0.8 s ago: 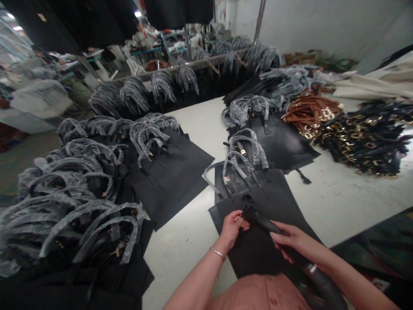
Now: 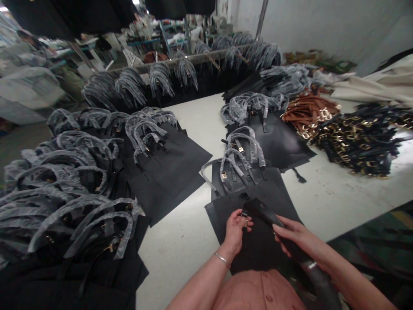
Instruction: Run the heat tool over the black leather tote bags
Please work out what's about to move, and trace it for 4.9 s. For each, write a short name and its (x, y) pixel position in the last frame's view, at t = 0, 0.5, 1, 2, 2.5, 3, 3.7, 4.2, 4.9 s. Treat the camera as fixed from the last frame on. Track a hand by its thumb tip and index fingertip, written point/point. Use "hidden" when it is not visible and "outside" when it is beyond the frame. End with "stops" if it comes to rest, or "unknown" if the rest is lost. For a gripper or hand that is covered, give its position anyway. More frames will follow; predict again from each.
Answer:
black heat tool with hose: (274, 223) (278, 230) (270, 227) (260, 221) (282, 219) (279, 219) (242, 236) (224, 227) (223, 222)
black leather tote panel with buckle strap: (255, 237) (256, 236) (256, 235) (256, 231) (257, 231) (244, 215) (152, 183) stops
left hand: (247, 216)/(244, 211) (249, 222)/(244, 217) (251, 228)/(247, 219) (233, 203)/(236, 204) (232, 207)/(228, 198) (209, 191)/(213, 187) (208, 213)/(211, 209) (208, 211)/(206, 212) (215, 235)/(217, 229)
right hand: (273, 228)/(265, 219) (278, 237)/(272, 221) (271, 234)/(266, 220) (260, 226)/(255, 214) (279, 226)/(281, 216) (278, 230)/(280, 217) (239, 242)/(239, 225) (222, 234)/(224, 221) (217, 225)/(221, 215)

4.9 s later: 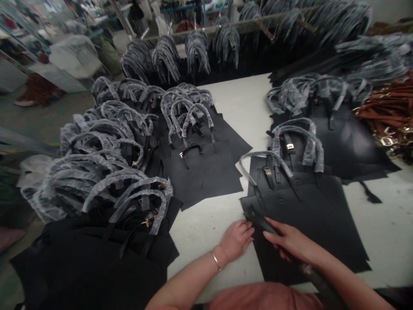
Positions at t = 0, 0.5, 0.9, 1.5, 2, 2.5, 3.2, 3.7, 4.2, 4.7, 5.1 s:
black heat tool with hose: (267, 227) (262, 217) (283, 208) (279, 222) (266, 219) (283, 217) (322, 199) (336, 196) (412, 247) (389, 263) (333, 253)
left hand: (253, 238)/(256, 232) (255, 238)/(258, 231) (259, 236)/(260, 232) (269, 239)/(272, 230) (270, 240)/(273, 235) (268, 244)/(275, 238) (289, 228)/(291, 215) (289, 228)/(292, 215) (269, 170)/(267, 167) (261, 186)/(267, 185) (284, 220)/(279, 217)
right hand: (263, 231)/(262, 218) (253, 216)/(253, 207) (281, 212)/(281, 202) (274, 224)/(272, 211) (259, 219)/(257, 207) (281, 222)/(277, 206) (317, 196)/(313, 191) (331, 190)/(325, 187) outside/(396, 239) (387, 269)/(373, 246) (341, 265)/(320, 238)

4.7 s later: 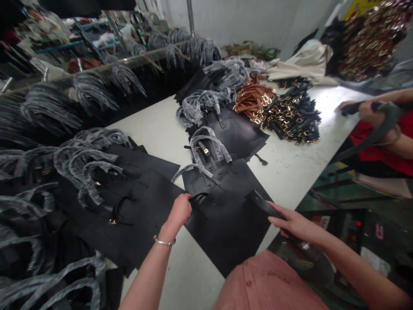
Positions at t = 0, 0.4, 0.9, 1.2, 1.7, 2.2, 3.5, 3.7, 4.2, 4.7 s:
black heat tool with hose: (270, 210) (243, 227) (234, 227) (235, 220) (234, 226) (245, 201) (309, 221) (310, 224) (312, 229) (311, 223)
black leather tote panel with buckle strap: (229, 220) (235, 226) (233, 222) (234, 221) (234, 221) (233, 223) (231, 228) stops
left hand: (188, 202)/(193, 198) (212, 222)/(211, 219) (211, 223)/(212, 216) (208, 221)/(213, 222) (215, 224)/(216, 220) (204, 222)/(202, 211) (261, 229)/(265, 216) (263, 216)/(267, 214) (276, 206)/(275, 210) (274, 203)/(274, 206)
right hand: (267, 217)/(264, 202) (244, 236)/(237, 219) (232, 231)/(225, 218) (230, 226)/(227, 211) (233, 231)/(227, 217) (243, 210)/(242, 196) (305, 221)/(302, 211) (309, 228)/(307, 218) (314, 236)/(312, 228) (311, 228)/(309, 220)

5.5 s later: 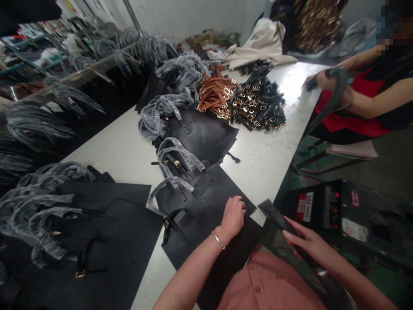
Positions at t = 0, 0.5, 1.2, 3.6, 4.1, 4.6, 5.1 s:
black heat tool with hose: (283, 223) (277, 218) (221, 210) (238, 210) (217, 205) (203, 205) (203, 215)
black leather tote panel with buckle strap: (210, 241) (210, 241) (210, 241) (204, 252) (190, 243) stops
left hand: (243, 210)/(246, 210) (242, 214)/(242, 206) (208, 223)/(207, 214) (181, 226)/(183, 222) (213, 231)/(209, 220) (213, 228)/(211, 212) (216, 237)/(215, 224)
right hand: (283, 231)/(281, 217) (274, 223)/(271, 212) (215, 214)/(216, 203) (235, 218)/(236, 203) (210, 209)/(214, 202) (196, 213)/(199, 196) (197, 223)/(200, 210)

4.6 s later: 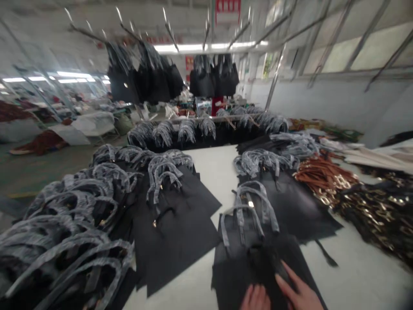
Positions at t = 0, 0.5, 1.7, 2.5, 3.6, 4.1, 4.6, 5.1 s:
black heat tool with hose: (280, 269) (269, 280) (258, 297) hidden hidden outside outside outside
black leather tote panel with buckle strap: (261, 280) (261, 280) (261, 280) (261, 277) (172, 232) stops
left hand: (267, 308)/(272, 286) outside/(275, 307) outside (241, 264)/(228, 249) (218, 226)/(218, 217) (244, 242)/(236, 228) (269, 276)/(270, 261) (297, 306)/(299, 283)
right hand: (273, 269)/(273, 254) (263, 281)/(263, 269) (250, 302)/(249, 286) unknown

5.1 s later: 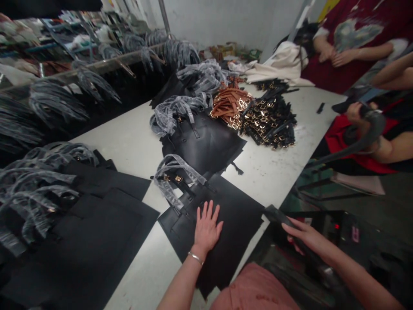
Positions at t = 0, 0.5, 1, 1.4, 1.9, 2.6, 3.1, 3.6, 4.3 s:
black heat tool with hose: (287, 225) (289, 214) (287, 242) (275, 237) (248, 208) (225, 195) (220, 187) (214, 181) (218, 214)
black leather tote panel with wrapped handle: (212, 234) (212, 234) (215, 252) (213, 249) (215, 247) stops
left hand: (221, 221)/(220, 206) (217, 228)/(219, 212) (222, 238)/(220, 224) (233, 235)/(232, 218) (238, 242)/(236, 223) unknown
right hand: (282, 222)/(279, 216) (288, 218)/(285, 208) (287, 248)/(280, 234) (270, 240)/(264, 228) (244, 212)/(242, 203) (221, 197)/(221, 198) (212, 187)/(214, 187) (207, 183)/(209, 179) (213, 221)/(214, 211)

